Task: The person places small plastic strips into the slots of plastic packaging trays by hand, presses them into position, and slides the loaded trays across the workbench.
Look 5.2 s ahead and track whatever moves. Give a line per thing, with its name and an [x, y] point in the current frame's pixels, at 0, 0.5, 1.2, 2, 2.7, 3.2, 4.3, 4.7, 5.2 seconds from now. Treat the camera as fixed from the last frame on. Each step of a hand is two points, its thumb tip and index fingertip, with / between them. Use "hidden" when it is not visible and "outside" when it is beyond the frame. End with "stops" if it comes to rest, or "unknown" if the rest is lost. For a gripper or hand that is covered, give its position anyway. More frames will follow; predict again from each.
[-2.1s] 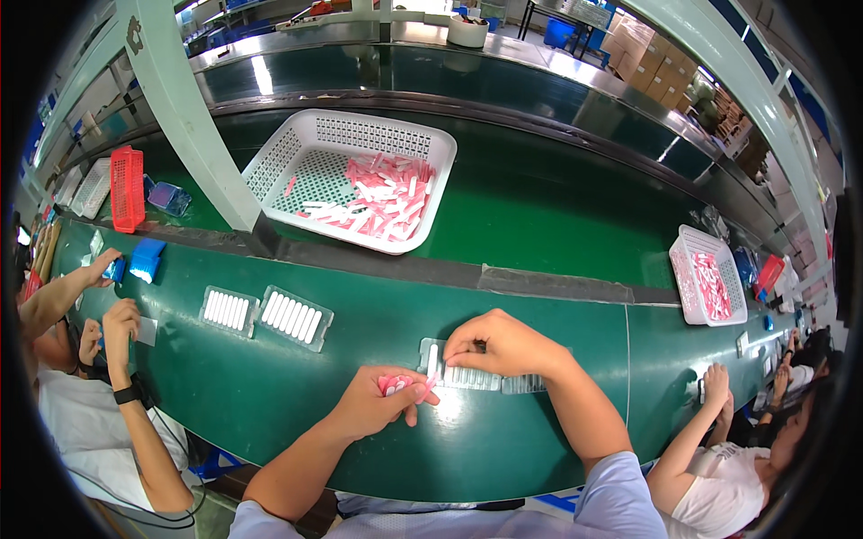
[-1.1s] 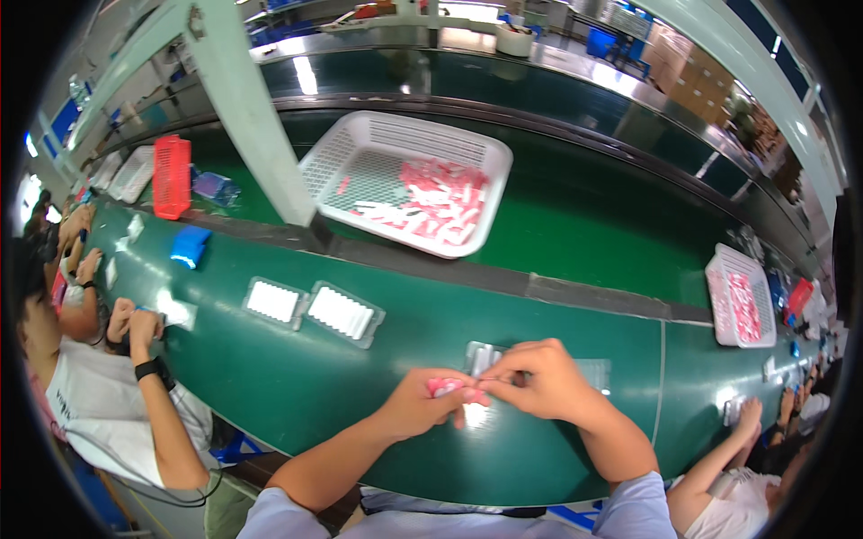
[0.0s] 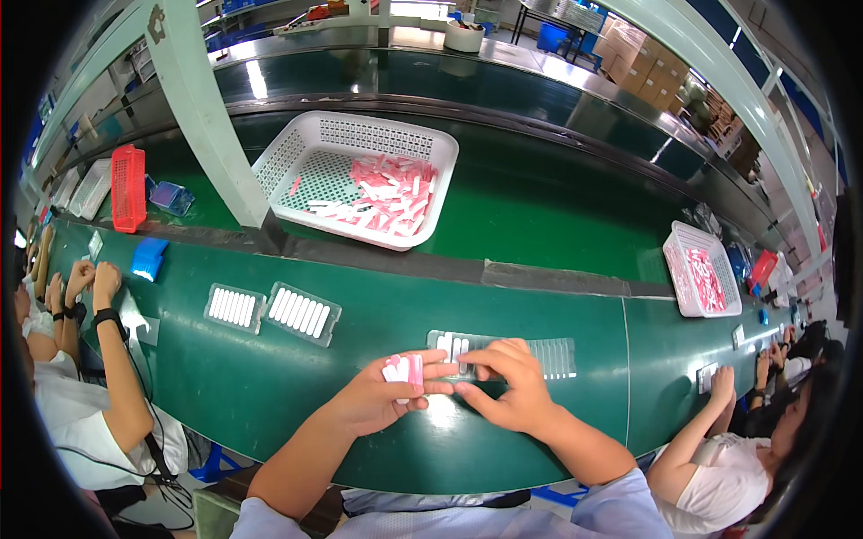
bunch of pink and white plastic strips: [403, 372] [426, 397] [433, 411] [417, 391] [415, 394] [419, 405] [413, 400] [414, 395] [415, 391]
left hand: [424, 379]/[441, 353] [446, 410]/[465, 393] [446, 431]/[467, 419] [435, 407]/[455, 392] [439, 410]/[450, 393] [442, 429]/[448, 417] [440, 429]/[437, 415] [434, 391]/[444, 410] [442, 398]/[435, 401]
right hand: [461, 390]/[464, 363] [449, 405]/[442, 382] [433, 419]/[422, 404] [444, 397]/[445, 383] [440, 399]/[443, 390] [437, 406]/[436, 388] [440, 410]/[436, 398] [454, 407]/[448, 401] [449, 407]/[438, 388]

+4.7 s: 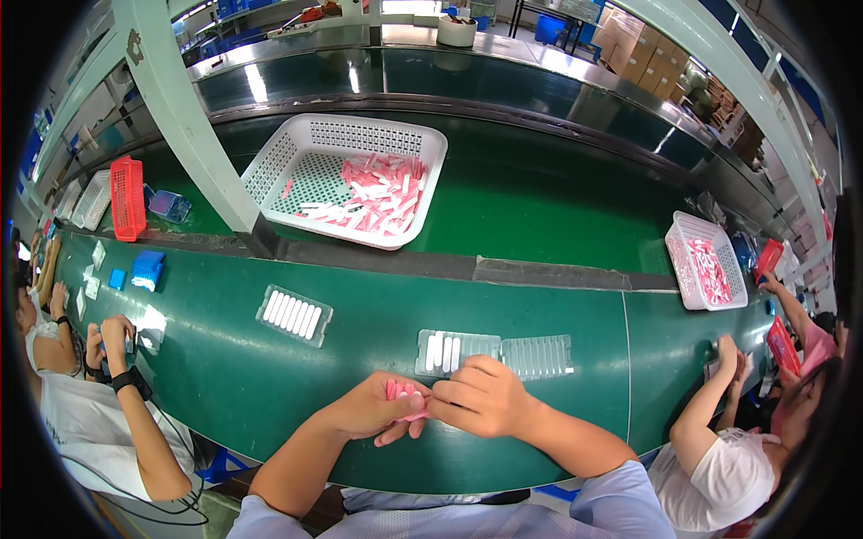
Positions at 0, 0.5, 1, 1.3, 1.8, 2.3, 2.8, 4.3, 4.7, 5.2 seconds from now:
bunch of pink and white plastic strips: [405, 395] [406, 391] [404, 390] [409, 389] [417, 399] [420, 395] [413, 395] [415, 421] [412, 439] [406, 426]
pink and white plastic strip: hidden hidden hidden hidden hidden hidden hidden [431, 415] [477, 351] [463, 354]
left hand: [424, 391]/[436, 409] [433, 398]/[427, 400] [435, 392]/[417, 389] [434, 395]/[434, 394] [428, 387]/[432, 394] [425, 382]/[430, 389] [417, 385]/[438, 364] [423, 411]/[440, 407] [421, 421]/[435, 426] [431, 411]/[438, 419]
right hand: [445, 407]/[438, 401] [440, 406]/[428, 388] [441, 407]/[432, 393] [442, 393]/[451, 385] [443, 390]/[447, 387] [455, 371]/[452, 359] [435, 413]/[450, 434] [442, 419]/[440, 413] [485, 372]/[489, 365] [459, 426]/[454, 407]

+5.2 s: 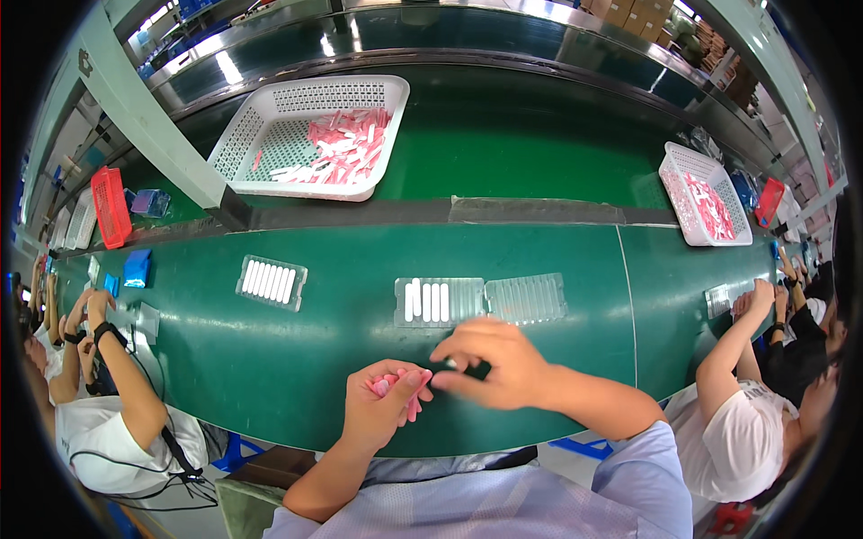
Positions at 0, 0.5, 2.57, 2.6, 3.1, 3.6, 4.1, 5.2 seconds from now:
bunch of pink and white plastic strips: [391, 387] [400, 388] [395, 373] [396, 374] [401, 393] [384, 390] [421, 403] hidden
pink and white plastic strip: hidden hidden hidden hidden [422, 383] [469, 304] [476, 318] [476, 318]
pink and white plastic strip: hidden hidden hidden hidden hidden [398, 366] [446, 392] [493, 289]
left hand: [415, 368]/[425, 376] [432, 390]/[438, 364] [405, 366]/[422, 355] [406, 366]/[424, 357] [422, 389]/[430, 383] [404, 386]/[420, 383] [449, 401]/[460, 395] [443, 349]/[453, 316]
right hand: [443, 382]/[436, 361] [438, 367]/[437, 361] [416, 382]/[420, 387] [417, 381]/[422, 385] [425, 383]/[432, 375] [478, 332]/[481, 303] [458, 384]/[455, 376] [512, 294]/[511, 288]

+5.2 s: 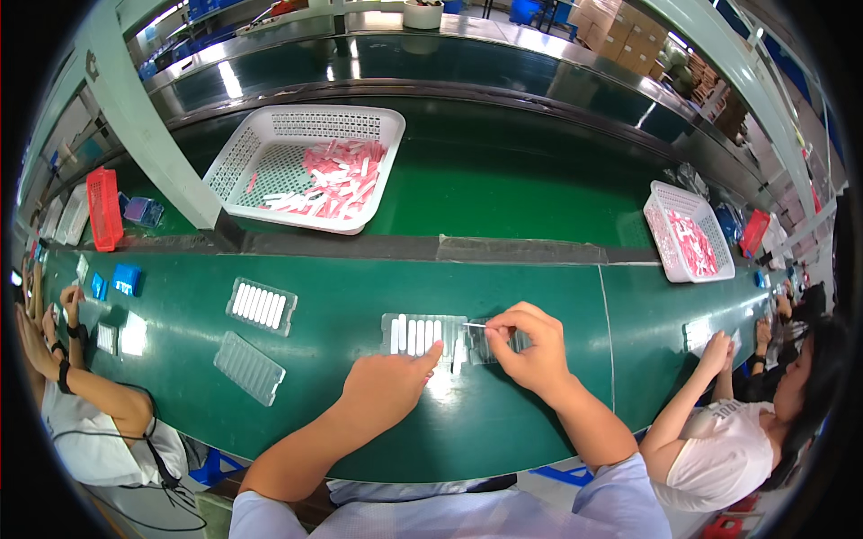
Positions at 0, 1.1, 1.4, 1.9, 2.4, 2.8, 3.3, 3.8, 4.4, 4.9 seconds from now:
bunch of pink and white plastic strips: hidden [379, 374] [383, 373] [337, 386] [389, 404] [402, 411] [418, 420] [405, 408] [424, 409] [404, 408]
pink and white plastic strip: hidden hidden hidden hidden hidden hidden [430, 410] [484, 334] stops
pink and white plastic strip: hidden hidden hidden hidden hidden hidden hidden hidden [454, 398] [497, 323]
left hand: [426, 379]/[437, 348] [387, 375]/[401, 347] [390, 375]/[406, 348] [359, 383]/[368, 378] [414, 396]/[421, 379] [425, 409]/[439, 385] [437, 414]/[458, 418] [425, 408]/[439, 404] [441, 414]/[459, 406] [425, 413]/[438, 408]
right hand: [494, 330]/[493, 324] [464, 389]/[457, 350] [465, 377]/[462, 332] [480, 385]/[482, 341] [416, 420]/[417, 421] [417, 422]/[422, 427] [444, 410]/[442, 398] [490, 329]/[488, 308] [461, 389]/[458, 375] [513, 308]/[511, 313]

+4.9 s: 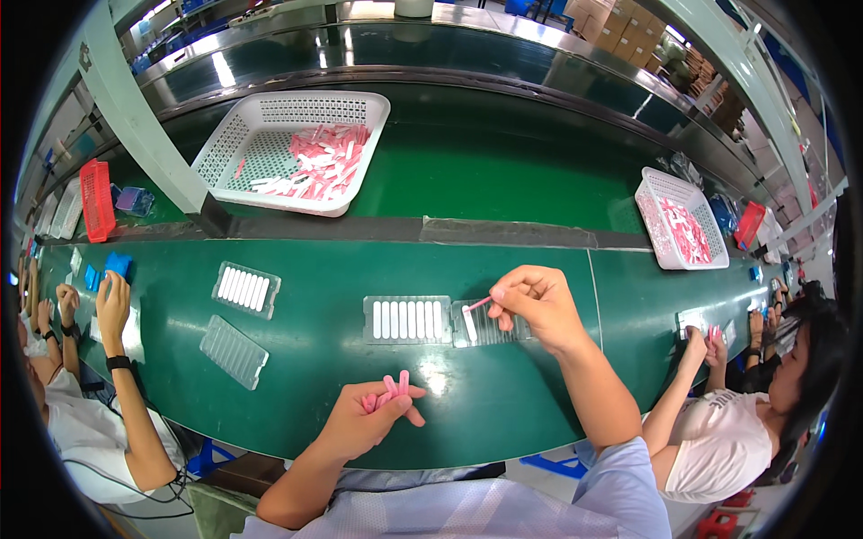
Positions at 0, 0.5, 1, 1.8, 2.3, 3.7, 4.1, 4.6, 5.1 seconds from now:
bunch of pink and white plastic strips: [387, 392] [398, 395] [414, 401] hidden hidden [405, 362] [420, 386] [420, 399] [409, 391]
pink and white plastic strip: [480, 303] [483, 320] stops
pink and white plastic strip: hidden hidden [441, 388] [498, 314] [494, 318] [482, 314] stops
left hand: [408, 397]/[422, 393] [418, 396]/[430, 390] [442, 400]/[453, 407] [462, 352]/[468, 338] [456, 354]/[462, 338] [426, 360]/[439, 370] [435, 389]/[453, 363] [446, 399]/[462, 385] [421, 385]/[440, 375]
right hand: [498, 290]/[496, 296] [488, 318]/[479, 288] [450, 385]/[437, 384] [503, 333]/[497, 322] [500, 352]/[495, 331] [498, 339]/[500, 307] [468, 391]/[465, 367] [494, 343]/[493, 337] [495, 350]/[492, 322]

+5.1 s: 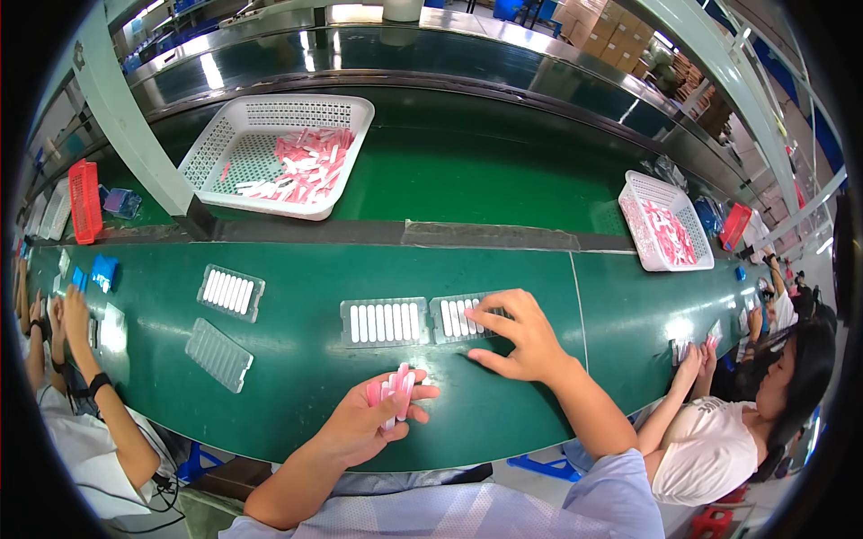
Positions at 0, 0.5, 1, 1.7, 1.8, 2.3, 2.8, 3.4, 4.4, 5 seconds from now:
bunch of pink and white plastic strips: [391, 393] [405, 405] [398, 398] [392, 402] [392, 401] [396, 404] [405, 417] [464, 355] [473, 354] [206, 326]
pink and white plastic strip: hidden hidden hidden hidden hidden hidden [490, 314] [507, 307] [491, 289] [493, 321]
left hand: [402, 387]/[421, 378] [422, 414]/[439, 398] [414, 402]/[430, 389] [409, 407]/[424, 397] [408, 406]/[423, 395] [410, 406]/[427, 398] [420, 419]/[438, 414] [462, 361]/[466, 353] [464, 359]/[469, 339] [235, 332]/[229, 308]
right hand: [476, 352]/[472, 324] [491, 323]/[485, 319] [485, 339]/[488, 312] [517, 294]/[515, 296] [510, 303]/[506, 303] [489, 311]/[490, 284] [506, 308]/[502, 310] [514, 301]/[516, 297] [493, 346]/[499, 299] [482, 350]/[481, 291]

